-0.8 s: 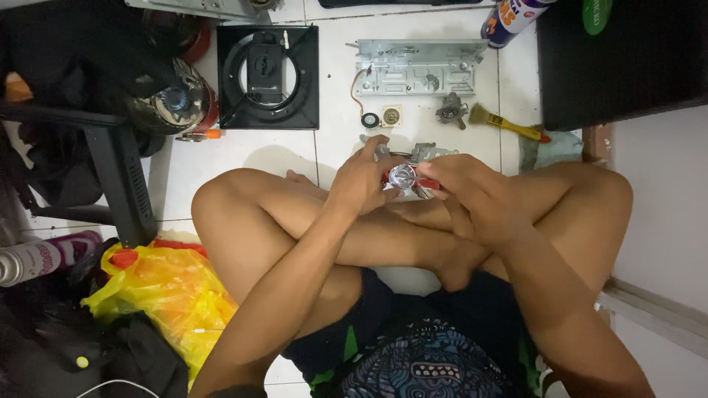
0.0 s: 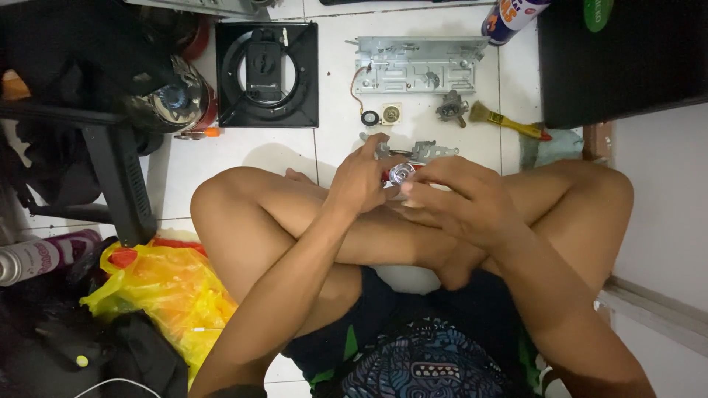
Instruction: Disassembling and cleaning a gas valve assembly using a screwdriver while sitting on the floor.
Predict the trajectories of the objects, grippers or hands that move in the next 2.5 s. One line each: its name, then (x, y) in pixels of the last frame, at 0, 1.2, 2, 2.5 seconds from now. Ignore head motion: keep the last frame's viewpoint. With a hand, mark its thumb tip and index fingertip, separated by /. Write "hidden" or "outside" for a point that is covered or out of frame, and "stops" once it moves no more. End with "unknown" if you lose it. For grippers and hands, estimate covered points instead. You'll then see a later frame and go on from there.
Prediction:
small screwdriver with translucent handle: (412, 190) (420, 194) (420, 194) (396, 185)
right hand: (425, 203)/(404, 185) (420, 201)/(410, 182) (407, 203)/(408, 181) (406, 205)/(392, 186)

